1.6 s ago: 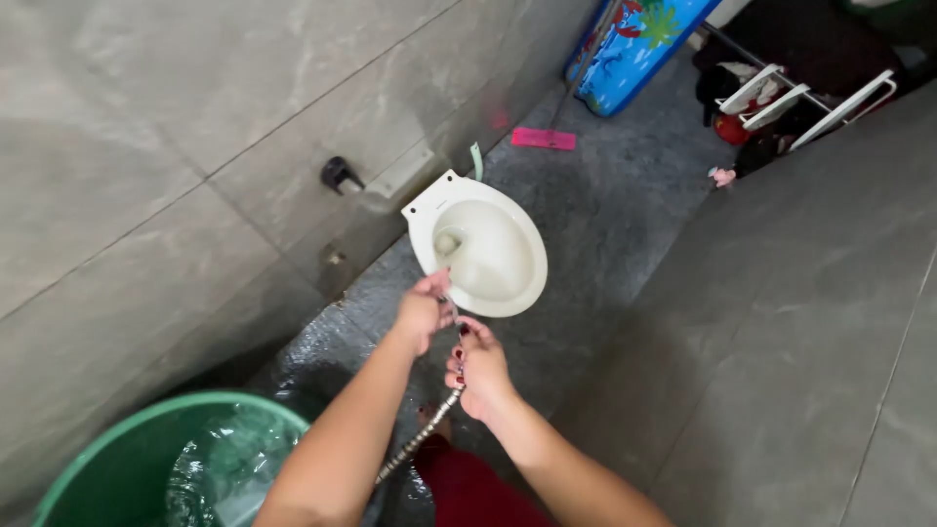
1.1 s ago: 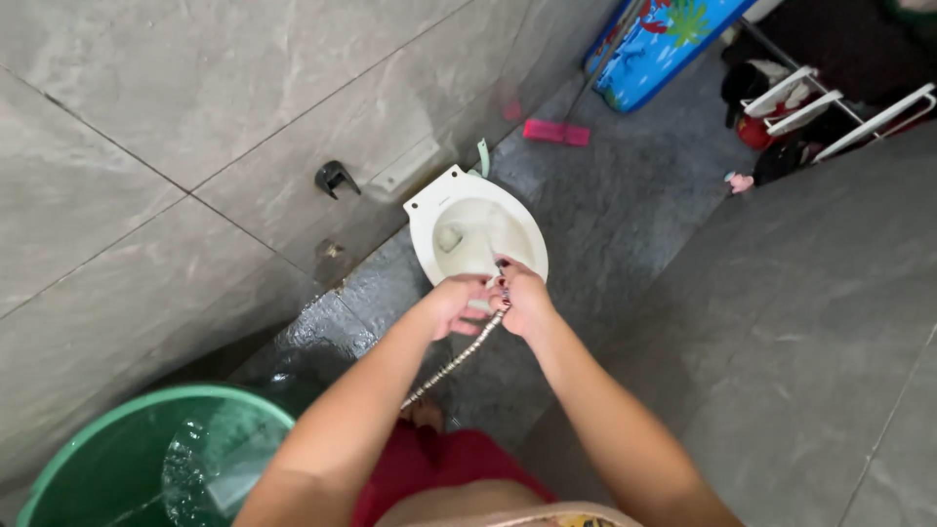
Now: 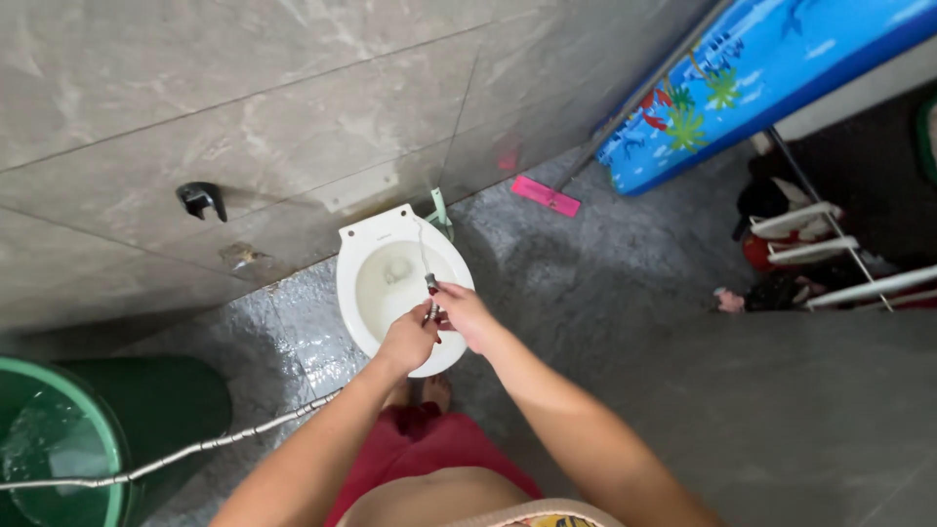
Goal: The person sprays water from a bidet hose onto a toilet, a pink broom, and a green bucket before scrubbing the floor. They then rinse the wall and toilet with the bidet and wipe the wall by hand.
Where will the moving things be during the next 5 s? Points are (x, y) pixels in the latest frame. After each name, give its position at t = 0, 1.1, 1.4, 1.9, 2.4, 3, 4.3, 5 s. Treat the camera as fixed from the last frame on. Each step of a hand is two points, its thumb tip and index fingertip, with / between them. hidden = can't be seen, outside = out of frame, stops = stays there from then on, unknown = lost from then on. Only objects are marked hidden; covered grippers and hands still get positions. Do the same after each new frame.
metal bidet hose with nozzle: (433, 300) (506, 215) (503, 217) (493, 227) (499, 201) (480, 258) outside outside
pink broom with grey handle: (627, 111) (627, 111) (627, 111) (627, 111) (645, 79) (564, 107) (340, 397) (239, 471)
left hand: (431, 320)/(433, 302) (512, 225)/(503, 228) (511, 229)/(501, 234) (499, 236)/(491, 241) (505, 211)/(496, 218) (490, 262)/(485, 277) outside outside
right hand: (436, 295)/(430, 286) (700, 99)/(716, 68) (652, 125)/(651, 95) (627, 144)/(615, 110) (691, 12)/(708, 21) (594, 69)/(600, 72) (364, 469)/(364, 491) outside

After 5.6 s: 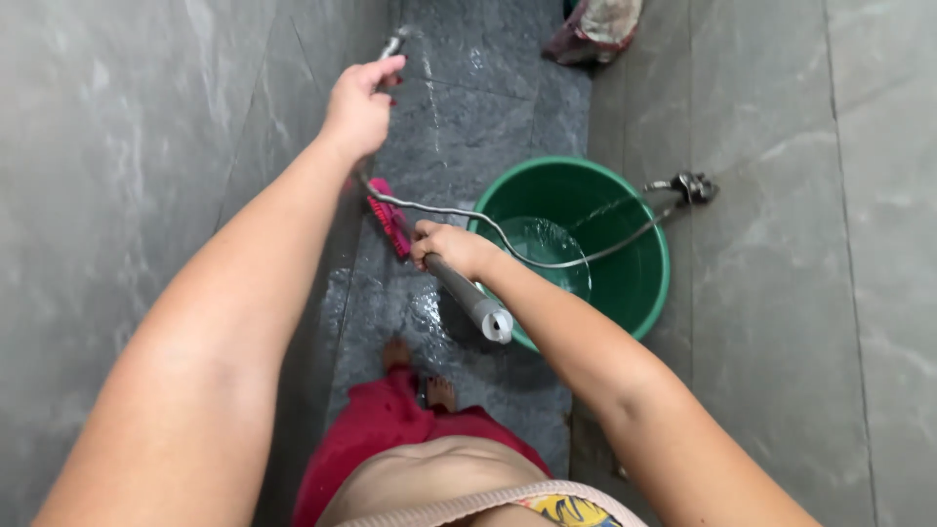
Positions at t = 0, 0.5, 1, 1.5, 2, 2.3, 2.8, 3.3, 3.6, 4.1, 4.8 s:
metal bidet hose with nozzle: (388, 56) (401, 27) (434, 43) outside outside outside outside outside outside outside outside
pink broom with grey handle: (427, 256) (431, 144) (449, 79) (423, 50) (426, 42) (442, 22) outside outside outside outside outside
left hand: (384, 95)/(400, 65) (403, 60)/(408, 23) (455, 87)/(424, 80) (426, 92)/(425, 94) (415, 95)/(415, 91) (443, 93)/(422, 77) (446, 42)/(443, 25) (457, 21)/(452, 8) (447, 52)/(444, 36) (460, 72)/(454, 49) (496, 34)/(501, 43)
right hand: (425, 267)/(424, 268) (430, 155)/(426, 161) (448, 94)/(441, 91) (460, 4)/outside outside outside outside outside outside outside outside

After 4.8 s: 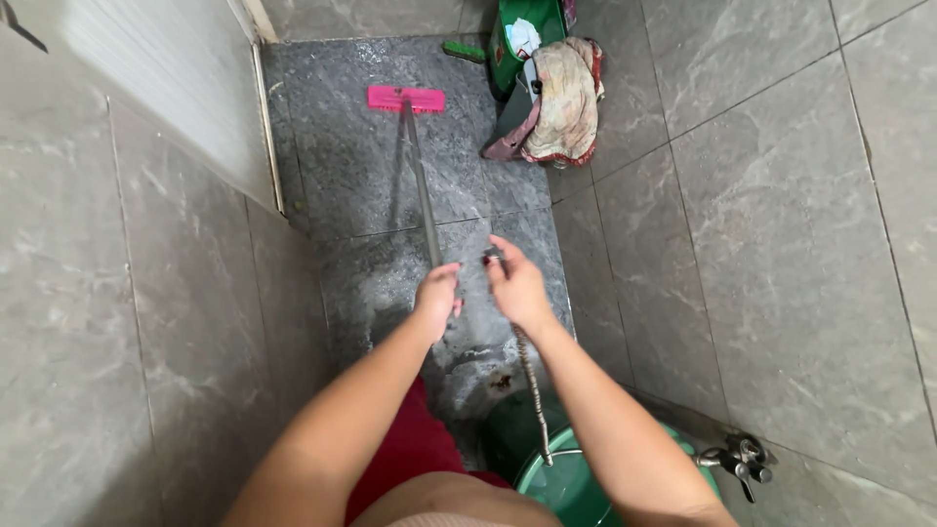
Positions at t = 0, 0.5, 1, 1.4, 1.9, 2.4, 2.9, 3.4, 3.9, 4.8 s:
metal bidet hose with nozzle: (496, 261) (458, 295) (438, 298) (410, 293) (375, 217) (378, 202) (361, 205) (303, 186) (246, 136) (358, 149)
pink broom with grey handle: (423, 193) (426, 200) (419, 205) (451, 183) (437, 184) (429, 232) (449, 198) (377, 156) (414, 188) (462, 223)
left hand: (452, 275)/(457, 267) (440, 264)/(461, 270) (437, 273)/(451, 283) (409, 250)/(409, 256) (379, 201)/(379, 188) (381, 201)/(382, 187) (366, 207)/(366, 192) (310, 185)/(298, 168) (251, 138)/(242, 126) (357, 151)/(357, 137)
right hand: (491, 262)/(491, 244) (453, 282)/(458, 260) (440, 306)/(431, 306) (492, 288)/(497, 263) (482, 291)/(478, 256) (477, 332)/(476, 309) (532, 255)/(513, 231) (441, 245)/(429, 218) (480, 276)/(462, 243) (533, 340)/(524, 310)

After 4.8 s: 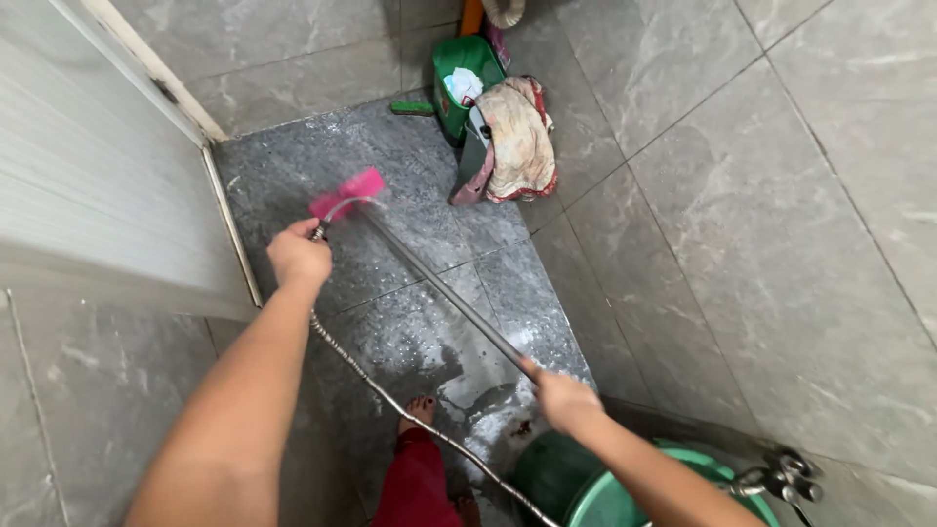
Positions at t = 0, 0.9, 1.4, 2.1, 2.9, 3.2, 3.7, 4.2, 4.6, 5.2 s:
metal bidet hose with nozzle: (318, 236) (413, 262) (382, 263) (406, 269) (378, 246) (351, 242) (416, 279) (377, 285) (378, 278) (369, 277)
pink broom with grey handle: (439, 285) (512, 332) (457, 274) (491, 310) (452, 274) (521, 320) (389, 236) (475, 326) (350, 227) (473, 288)
left hand: (318, 238)/(315, 224) (410, 267)/(416, 252) (380, 269)/(390, 254) (402, 271)/(419, 263) (370, 254)/(375, 242) (355, 247)/(341, 224) (424, 278)/(405, 264) (385, 286)/(375, 267) (383, 278)/(367, 261) (377, 278)/(362, 264)
right hand: (538, 392)/(523, 361) (621, 441)/(604, 405) (528, 370)/(505, 335) (604, 410)/(583, 378) (561, 361)/(532, 327) (673, 442)/(649, 398) (478, 338)/(453, 303) (620, 423)/(591, 395) (439, 313)/(416, 285) (574, 405)/(556, 372)

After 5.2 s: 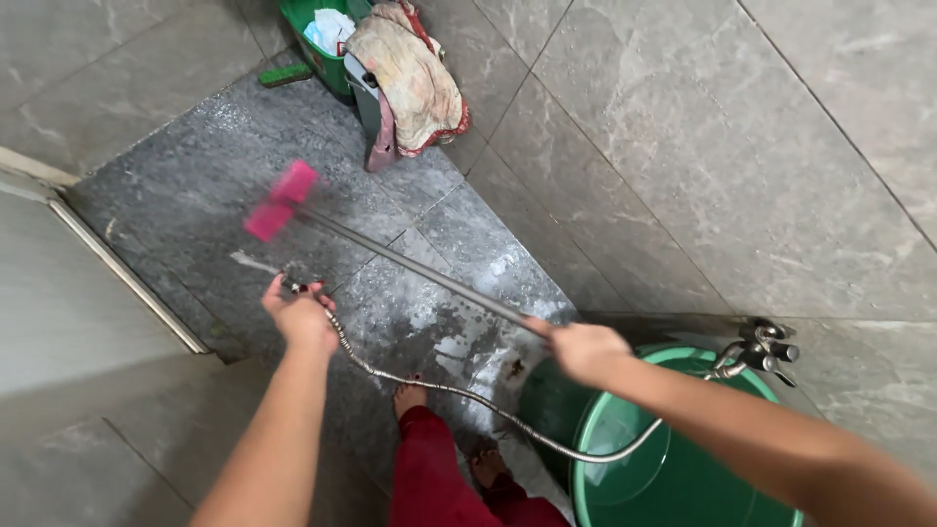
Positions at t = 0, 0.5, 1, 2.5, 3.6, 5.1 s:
metal bidet hose with nozzle: (299, 288) (286, 269) (307, 245) (208, 283) (200, 282) (159, 215)
pink broom with grey handle: (413, 265) (317, 201) (411, 264) (401, 302) (409, 293) (254, 182)
left hand: (309, 286)/(285, 277) (296, 269)/(273, 254) (319, 250)/(296, 231) (225, 284)/(191, 274) (217, 283)/(182, 277) (171, 220)/(144, 209)
right hand: (552, 349)/(525, 320) (434, 273)/(416, 250) (531, 357)/(513, 330) (561, 372)/(534, 344) (578, 375)/(551, 344) (369, 268)/(348, 242)

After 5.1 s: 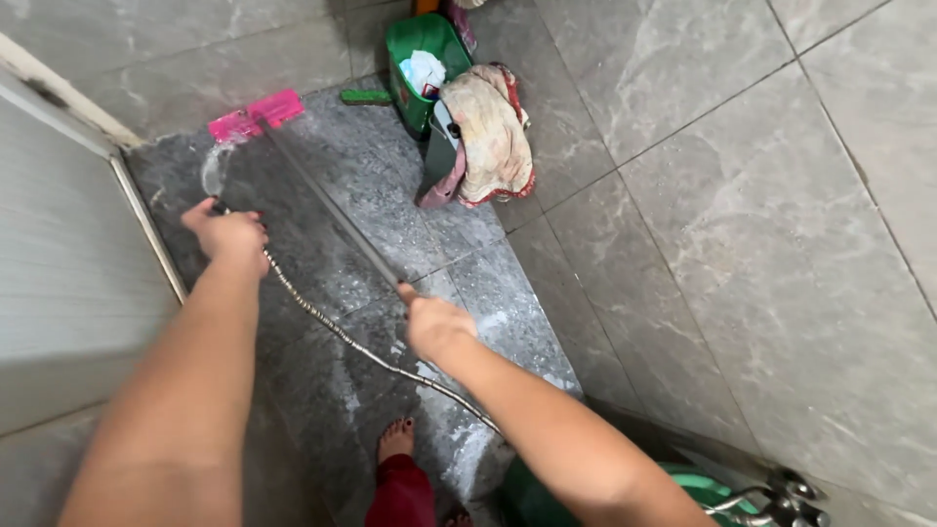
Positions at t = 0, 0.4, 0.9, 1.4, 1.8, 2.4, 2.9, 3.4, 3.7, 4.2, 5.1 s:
metal bidet hose with nozzle: (225, 211) (246, 220) (256, 205) (216, 212) (217, 210) (217, 236) (267, 240) (337, 235) (286, 229) (280, 224) (210, 243)
pink broom with grey handle: (334, 209) (427, 310) (310, 232) (398, 314) (313, 260) (355, 316) (517, 379) (441, 295) (519, 378) (386, 238) (337, 284)
left hand: (235, 218)/(214, 201) (258, 229)/(234, 210) (273, 218)/(247, 198) (232, 219)/(206, 202) (231, 221)/(202, 201) (224, 240)/(206, 229) (278, 247)/(256, 230) (349, 246)/(327, 228) (298, 240)/(278, 219) (291, 235)/(271, 214) (222, 251)/(203, 237)
right hand: (418, 320)/(402, 287) (565, 447)/(551, 405) (423, 331)/(404, 303) (554, 429)/(532, 392) (444, 361)/(420, 325) (507, 410)/(484, 373) outside/(688, 491) (569, 421)/(554, 385) outside/(681, 508) (492, 356)/(483, 324) (475, 385)/(456, 353)

